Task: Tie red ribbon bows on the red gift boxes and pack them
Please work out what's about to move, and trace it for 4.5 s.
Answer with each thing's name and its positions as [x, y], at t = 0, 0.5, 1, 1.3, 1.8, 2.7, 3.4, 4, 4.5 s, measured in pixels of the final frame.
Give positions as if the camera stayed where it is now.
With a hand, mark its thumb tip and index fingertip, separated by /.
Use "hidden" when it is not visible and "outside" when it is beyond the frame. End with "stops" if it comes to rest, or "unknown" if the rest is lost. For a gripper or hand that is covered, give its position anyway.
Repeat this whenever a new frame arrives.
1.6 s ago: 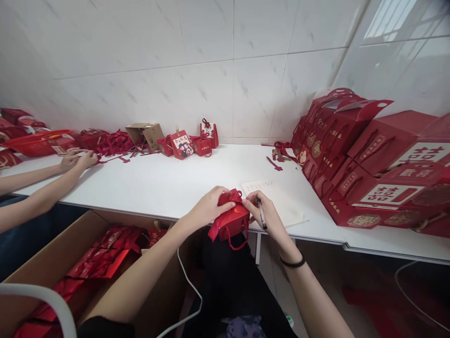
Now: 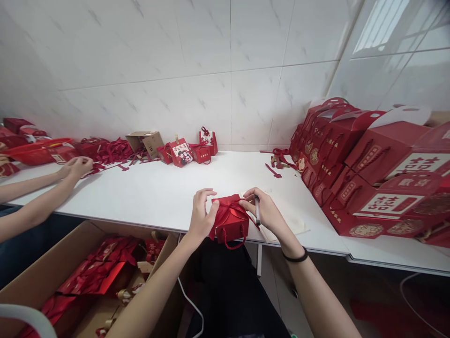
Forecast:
pen with black grip: [257, 210] [267, 208] [266, 206] [268, 205] [267, 210] [265, 205] [266, 204] [263, 210] [273, 208]
left hand: [217, 201]/[218, 196] [219, 202]/[217, 206] [219, 208]/[216, 203] [219, 207]/[217, 203] [221, 207]/[218, 205] [221, 207]/[220, 202] [216, 202]/[210, 217] [217, 204]/[215, 216] [215, 203]/[215, 210]
right hand: [240, 199]/[245, 199] [241, 201]/[244, 197] [244, 197]/[245, 195] [244, 196]/[246, 195] [245, 202]/[249, 198] [244, 196]/[246, 195] [250, 192]/[251, 202] [248, 201]/[251, 203] [260, 196]/[261, 198]

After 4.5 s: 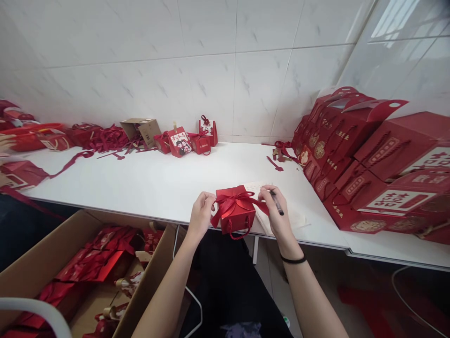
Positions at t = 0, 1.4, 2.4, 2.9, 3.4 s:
pen with black grip: [276, 202] [279, 228] [262, 202] [266, 199] [266, 201]
left hand: [216, 195]/[216, 202] [233, 200]/[234, 200] [221, 194]/[214, 208] [220, 195]/[215, 206] [225, 190]/[224, 190]
right hand: [263, 189]/[264, 191] [260, 211]/[265, 209] [246, 189]/[249, 191] [250, 189]/[256, 190] [252, 189]/[256, 190]

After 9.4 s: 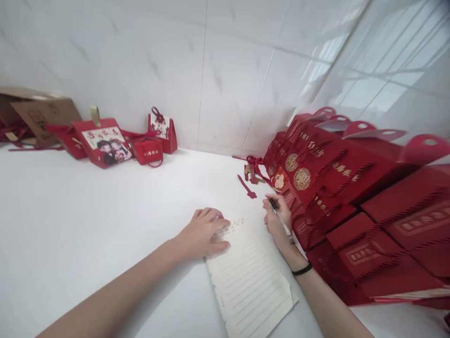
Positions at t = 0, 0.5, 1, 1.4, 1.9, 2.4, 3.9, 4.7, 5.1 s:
pen with black grip: hidden hidden [245, 206] [248, 205] [248, 205] [248, 205] [250, 206] [255, 205] [253, 200]
left hand: [225, 244]/[230, 226] [220, 238]/[226, 227] [220, 238]/[225, 228] [219, 237]/[225, 227] [219, 236]/[225, 227] [219, 237]/[225, 228] [219, 237]/[226, 228] [168, 194]/[171, 182] [143, 162]/[124, 151]

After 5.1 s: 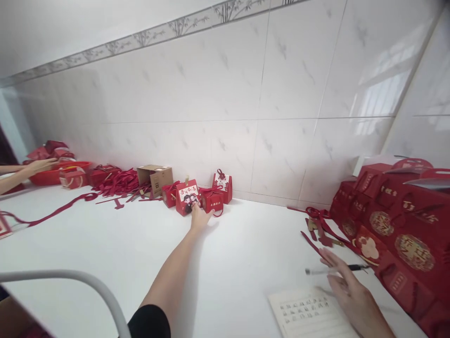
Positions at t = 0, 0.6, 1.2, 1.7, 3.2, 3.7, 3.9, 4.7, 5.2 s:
red gift box with ribbon bow and gold lettering: [212, 200] [221, 240] outside outside outside hidden hidden outside hidden
pen with black grip: [337, 269] [329, 273] [343, 314] outside hidden outside outside outside hidden
red gift box with cartoon couple picture: [188, 197] [187, 201] [186, 208] stops
right hand: [327, 272]/[320, 252] [320, 271]/[321, 270] [325, 291]/[324, 301] outside unknown

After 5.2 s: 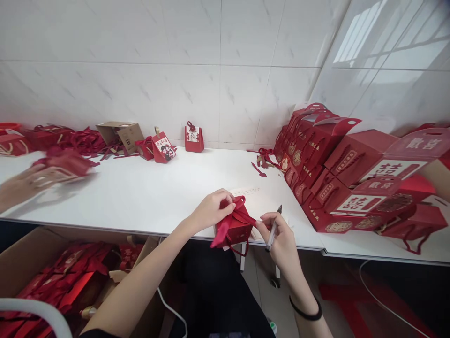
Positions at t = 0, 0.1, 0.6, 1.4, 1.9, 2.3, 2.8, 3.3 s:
pen with black grip: [274, 228] [270, 234] [270, 235] [263, 203] stops
left hand: [235, 205]/[233, 211] [235, 204]/[231, 210] [234, 211]/[232, 215] [216, 209]/[214, 211] [215, 209]/[213, 213] [214, 216]/[218, 209] [217, 210]/[215, 209] [217, 208]/[213, 217]
right hand: [257, 220]/[260, 222] [254, 224]/[258, 226] [255, 228]/[257, 231] [245, 202]/[248, 198] [245, 203]/[251, 199] [245, 203]/[250, 200] [246, 201]/[250, 200] [244, 206]/[246, 199]

